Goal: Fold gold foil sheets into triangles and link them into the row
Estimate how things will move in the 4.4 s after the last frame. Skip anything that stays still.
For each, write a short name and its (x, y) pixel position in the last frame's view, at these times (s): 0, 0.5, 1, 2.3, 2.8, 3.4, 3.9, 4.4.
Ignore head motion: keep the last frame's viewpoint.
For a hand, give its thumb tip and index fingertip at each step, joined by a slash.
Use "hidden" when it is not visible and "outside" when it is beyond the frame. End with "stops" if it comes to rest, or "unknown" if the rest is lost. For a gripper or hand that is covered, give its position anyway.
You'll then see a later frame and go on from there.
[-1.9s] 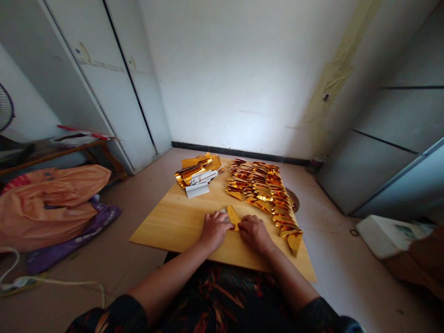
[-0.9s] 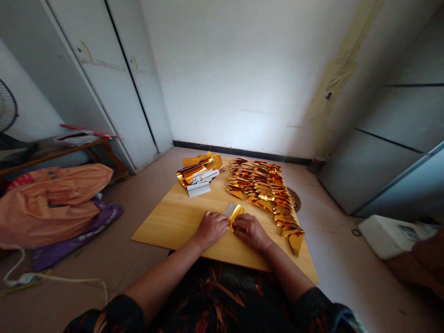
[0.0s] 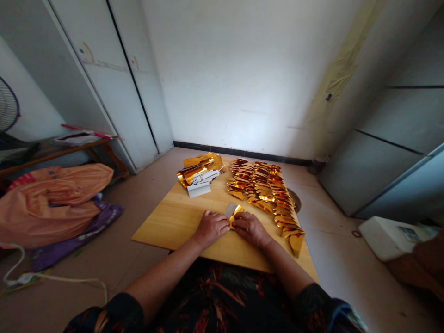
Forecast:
left hand: (231, 226)/(230, 226) (229, 225)/(230, 225) (220, 230)/(227, 229) (220, 229)/(229, 229) (218, 230)/(227, 229) (220, 239)/(229, 227) (221, 236)/(229, 227) (225, 233)/(228, 228)

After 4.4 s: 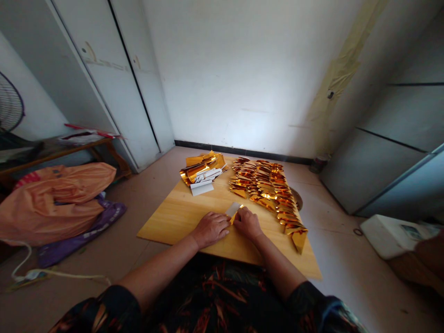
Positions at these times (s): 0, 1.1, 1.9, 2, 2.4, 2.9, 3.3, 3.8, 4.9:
gold foil sheet with white backing: (234, 212) (233, 213) (233, 215) (232, 216) (231, 217) (224, 215) (223, 215) (223, 214) (230, 218)
left hand: (228, 230)/(231, 225) (229, 222)/(229, 226) (221, 220)/(227, 222) (218, 217)/(225, 220) (222, 219)/(223, 221) (219, 221)/(224, 220) (209, 210)/(211, 210) (219, 213)/(219, 210) (221, 221)/(226, 220)
right hand: (238, 219)/(237, 220) (234, 216)/(237, 217) (239, 221)/(236, 223) (236, 225)/(234, 227) (234, 227)/(235, 230) (226, 216)/(223, 218) (224, 219)/(226, 223) (224, 219)/(225, 222) (233, 224)/(230, 220)

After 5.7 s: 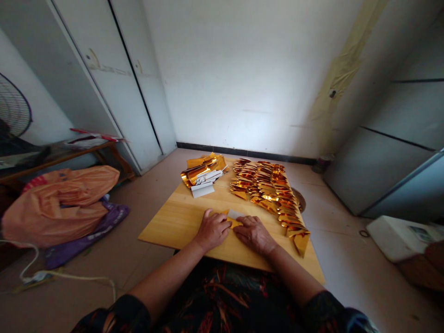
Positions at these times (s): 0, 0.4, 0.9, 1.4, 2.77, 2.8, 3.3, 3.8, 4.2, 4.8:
right hand: (237, 232)/(234, 231) (241, 234)/(241, 237) (239, 228)/(240, 230) (241, 226)/(239, 226) (239, 218)/(241, 220) (239, 218)/(241, 220) (245, 217)/(242, 219) (237, 220)/(232, 222) (235, 224)/(232, 221) (237, 217)/(234, 216)

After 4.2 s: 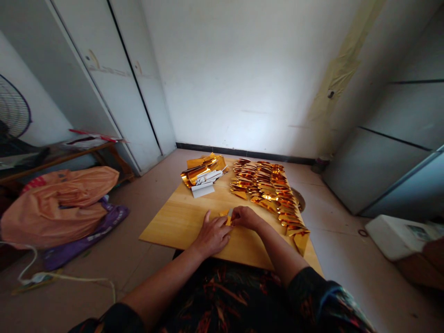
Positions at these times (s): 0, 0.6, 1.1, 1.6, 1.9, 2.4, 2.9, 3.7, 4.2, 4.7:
left hand: (228, 234)/(233, 229) (228, 235)/(233, 230) (228, 235)/(233, 231) (223, 224)/(223, 225) (224, 220)/(226, 220) (224, 224)/(225, 220) (225, 224)/(227, 216) (225, 224)/(224, 224) stops
right hand: (235, 223)/(232, 221) (238, 217)/(235, 216) (240, 222)/(238, 218) (238, 226)/(237, 230) (233, 235)/(231, 235) (232, 229)/(230, 228) (232, 227)/(227, 227) (230, 222)/(230, 223) (228, 222)/(230, 223) (230, 219)/(232, 219)

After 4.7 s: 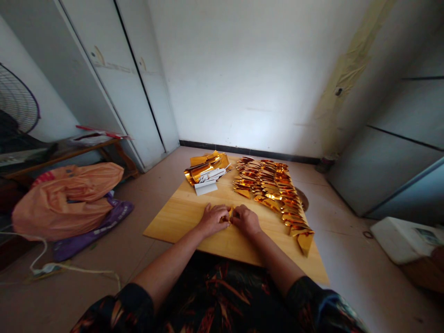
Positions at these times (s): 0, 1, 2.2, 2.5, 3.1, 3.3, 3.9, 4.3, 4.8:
left hand: (228, 224)/(228, 222) (228, 224)/(227, 221) (229, 223)/(232, 221) (229, 222)/(231, 222) (225, 219)/(231, 220) (223, 224)/(232, 222) (229, 224)/(238, 220) (221, 216)/(231, 209) (228, 215)/(231, 218)
right hand: (233, 217)/(234, 218) (230, 218)/(234, 213) (238, 222)/(233, 226) (237, 223)/(231, 225) (229, 229)/(225, 231) (233, 227)/(228, 227) (240, 226)/(235, 223) (236, 229)/(235, 231) (241, 222)/(242, 225)

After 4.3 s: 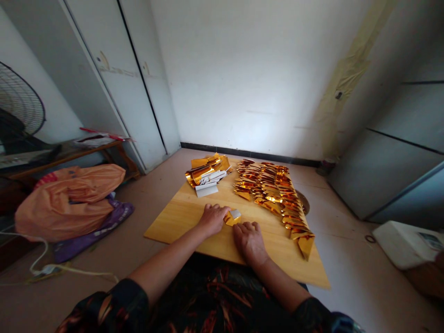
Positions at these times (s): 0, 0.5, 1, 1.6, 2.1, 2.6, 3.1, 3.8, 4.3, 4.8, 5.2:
left hand: (222, 218)/(231, 212) (228, 217)/(231, 220) (230, 223)/(232, 219) (232, 219)/(231, 218) (230, 210)/(230, 212) (231, 209)/(234, 207) (228, 210)/(235, 207) (224, 215)/(232, 204) (224, 216)/(232, 211) (226, 216)/(232, 214) (230, 215)/(231, 215)
right hand: (236, 231)/(235, 233) (241, 224)/(242, 227) (239, 224)/(240, 222) (242, 220)/(242, 222) (245, 214)/(244, 216) (245, 215)/(245, 214) (245, 215)/(245, 215) stops

